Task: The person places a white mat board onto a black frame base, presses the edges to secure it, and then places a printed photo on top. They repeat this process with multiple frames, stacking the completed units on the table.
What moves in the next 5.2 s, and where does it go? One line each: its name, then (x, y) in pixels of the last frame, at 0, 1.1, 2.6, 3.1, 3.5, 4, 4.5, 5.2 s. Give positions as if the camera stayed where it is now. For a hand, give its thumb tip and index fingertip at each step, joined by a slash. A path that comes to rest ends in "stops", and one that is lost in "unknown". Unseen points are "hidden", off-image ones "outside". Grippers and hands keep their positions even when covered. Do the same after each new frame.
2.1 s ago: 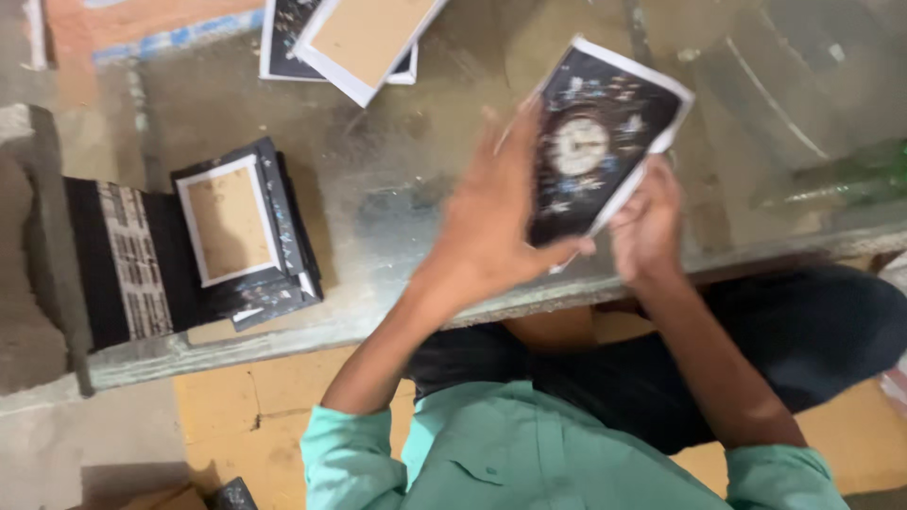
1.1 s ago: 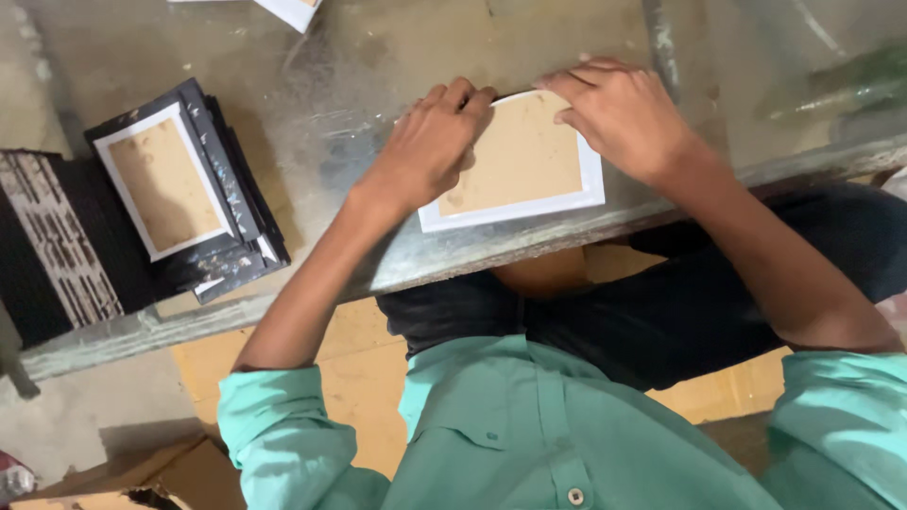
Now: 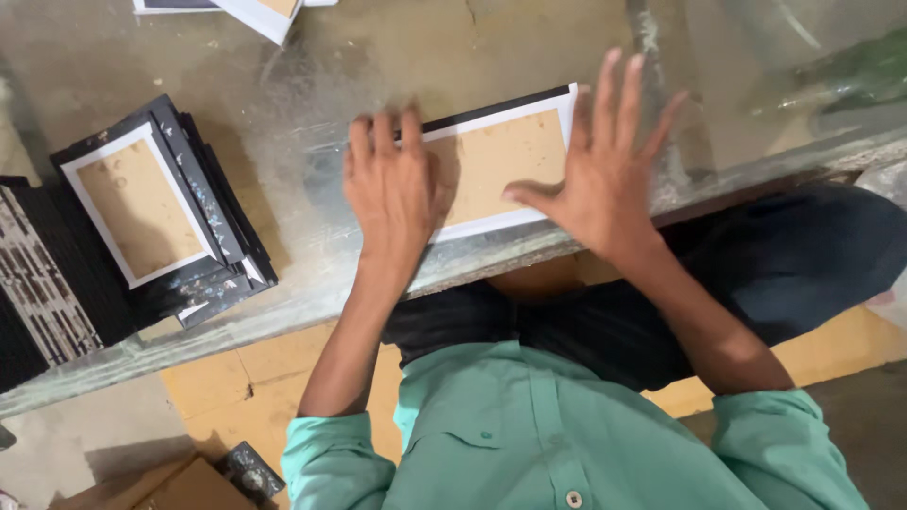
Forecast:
board with black clock-print cover paper: (489, 163) (508, 162) (544, 173) (521, 169) (521, 173) (526, 181) stops
left hand: (427, 162)/(416, 124) (444, 163)/(475, 118) (507, 133)/(519, 135) (477, 83)/(502, 95) (485, 84)/(495, 99) (479, 77)/(498, 108) (488, 100)/(496, 104) (502, 95)/(494, 141)
right hand: (502, 198)/(583, 90) (553, 128)/(541, 101) (578, 129)/(572, 100) (590, 89)/(563, 101) (576, 98)/(558, 98) (580, 98)/(556, 103) (577, 102)/(556, 108) (575, 107)/(555, 117)

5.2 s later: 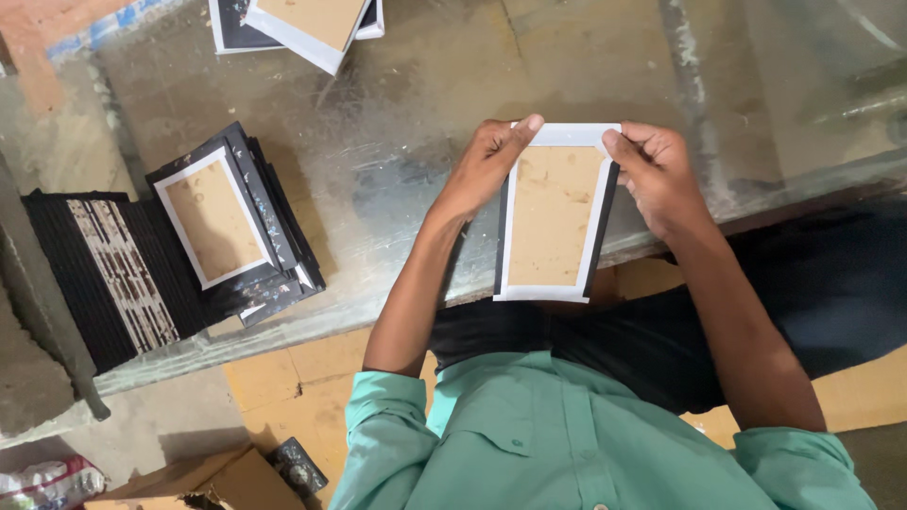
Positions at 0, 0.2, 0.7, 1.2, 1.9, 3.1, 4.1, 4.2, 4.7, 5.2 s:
board with black clock-print cover paper: (554, 211) (554, 212) (553, 211) (542, 217) (533, 205) (512, 195) (552, 217) (553, 220) (551, 223) (536, 226)
left hand: (536, 121)/(527, 164) (550, 133)/(558, 153) (512, 150)/(525, 137) (532, 193)/(538, 143) unknown
right hand: (609, 136)/(589, 144) (610, 136)/(589, 142) (598, 157)/(582, 133) (573, 157)/(588, 136) (534, 207)/(543, 159) (535, 240)/(606, 127) (611, 160)/(592, 165) (608, 165)/(593, 166) (598, 173)/(590, 165) (564, 188)/(572, 170)

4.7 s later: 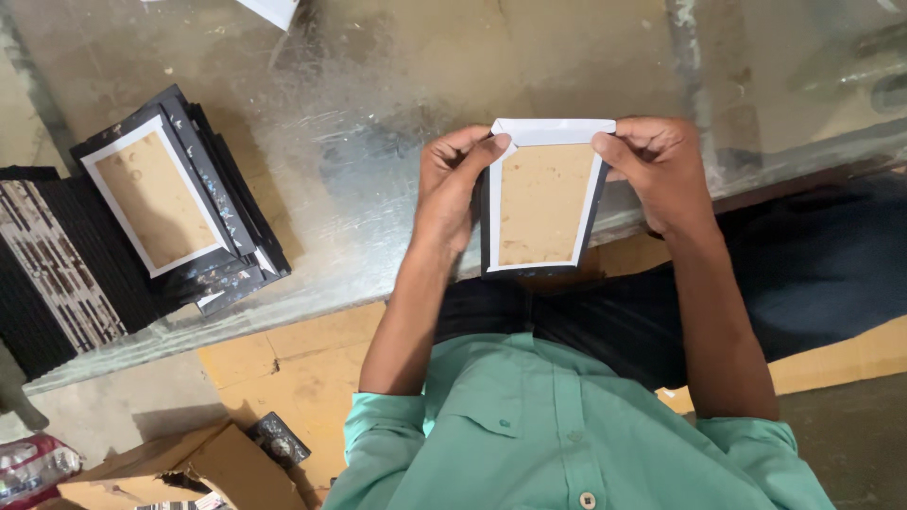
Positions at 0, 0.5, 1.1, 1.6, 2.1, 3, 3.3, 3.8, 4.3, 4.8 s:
board with black clock-print cover paper: (543, 195) (527, 200) (519, 196) (512, 199) (496, 201) (157, 221) (159, 213) stops
board with black clock-print cover paper: (272, 10) (272, 10) (272, 10) (272, 10) (272, 10) (272, 10) outside outside (519, 253) (511, 173)
left hand: (501, 138)/(513, 138) (510, 180)/(525, 115) (496, 145)/(512, 120) (553, 88)/(646, 48) (531, 69)/(522, 62) (225, 234)/(168, 206) outside outside (492, 260)/(521, 208) (448, 170)/(476, 111)
right hand: (594, 139)/(585, 130) (556, 155)/(566, 134) (524, 205)/(526, 133) (517, 206)/(602, 121) (489, 244)/(569, 134) (554, 220)/(592, 127) (512, 198)/(527, 90) (550, 180)/(567, 99) (583, 230)/(554, 193) (552, 122)/(542, 90)

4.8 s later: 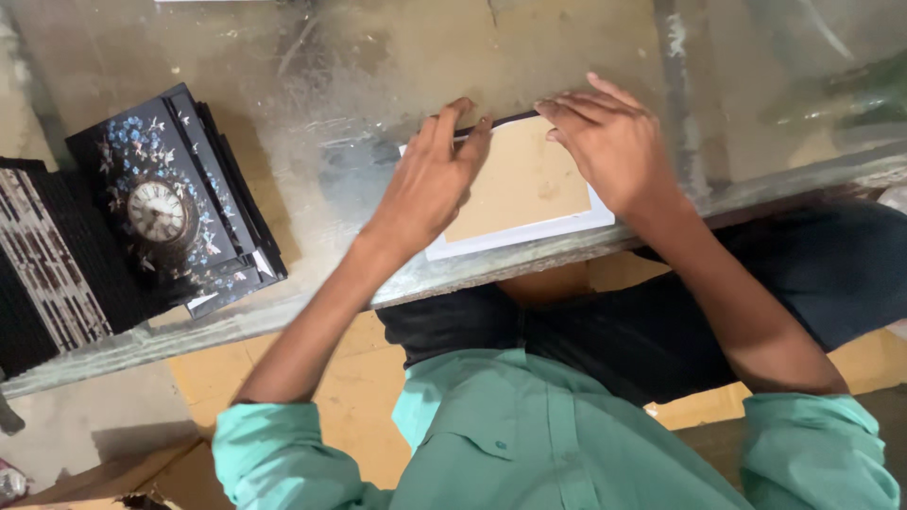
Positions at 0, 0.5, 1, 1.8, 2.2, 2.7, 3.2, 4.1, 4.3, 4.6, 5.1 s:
board with black clock-print cover paper: (510, 184) (514, 189) (502, 176) (524, 105) (529, 101) (537, 189) (554, 158) (535, 177) (530, 174) (543, 170) (532, 173)
left hand: (451, 177)/(482, 122) (460, 189)/(487, 153) (393, 169)/(394, 140) (436, 92)/(469, 97) (442, 92)/(465, 109) (500, 185)/(550, 130) (495, 155)/(540, 96) (459, 133)/(454, 122) (497, 142)/(495, 67) (500, 160)/(541, 114) (501, 167)/(531, 123)
right hand: (552, 135)/(543, 105) (512, 207)/(513, 143) (517, 207)/(607, 94) (568, 175)/(559, 146) (588, 166)/(571, 134) (593, 212)/(596, 164) (611, 129)/(599, 94) (604, 142)/(586, 103) (603, 150)/(580, 102) (586, 147)/(572, 126) (548, 166)/(550, 132)

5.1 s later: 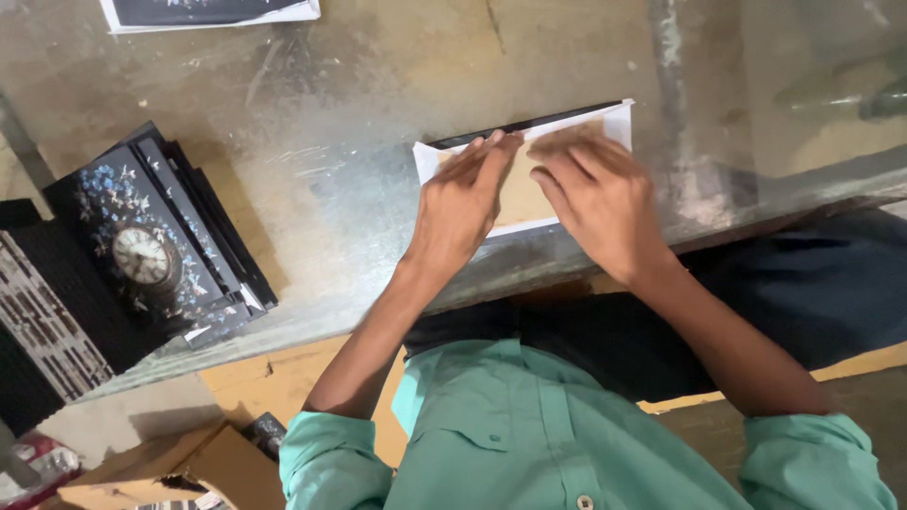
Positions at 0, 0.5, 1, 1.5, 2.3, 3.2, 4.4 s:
board with black clock-print cover paper: (524, 173) (515, 176) (526, 174) (538, 181) (524, 207) (526, 228) (510, 218)
left hand: (484, 180)/(512, 133) (541, 180)/(530, 113) (466, 184)/(428, 126) (493, 205)/(491, 190) (460, 131)/(475, 136) (507, 195)/(514, 139) (588, 85)/(623, 44)
right hand: (536, 176)/(536, 138) (539, 200)/(603, 96) (521, 215)/(609, 101) (562, 188)/(642, 79) (584, 117)/(570, 125) (542, 202)/(549, 142) (514, 198)/(626, 92)

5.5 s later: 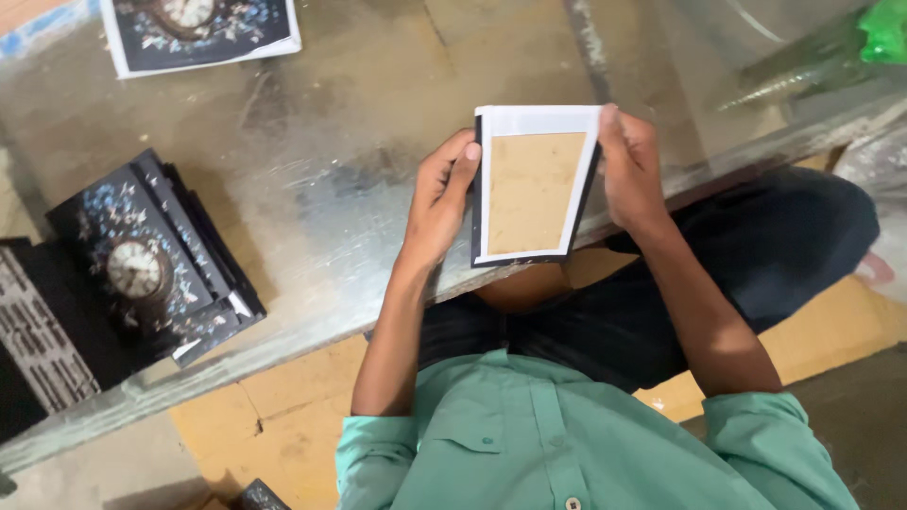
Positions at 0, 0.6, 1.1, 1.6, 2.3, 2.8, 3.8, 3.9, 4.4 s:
board with black clock-print cover paper: (533, 186) (531, 197) (527, 203) (528, 196) (496, 227) (493, 215) (461, 212) (434, 163) (137, 260)
left hand: (477, 144)/(503, 138) (464, 132)/(499, 137) (476, 140)/(494, 154) (485, 162)/(493, 147) (484, 204)/(490, 175) (516, 106)/(542, 60) (451, 175)/(439, 152) (385, 189)/(370, 160) (199, 283)/(116, 272)
right hand: (609, 115)/(579, 141) (590, 115)/(565, 132) (571, 136)/(557, 132) (572, 128)/(558, 123) (510, 241)/(509, 157) (497, 224)/(510, 165) (518, 238)/(609, 135) (544, 208)/(637, 135) (535, 206)/(594, 134)

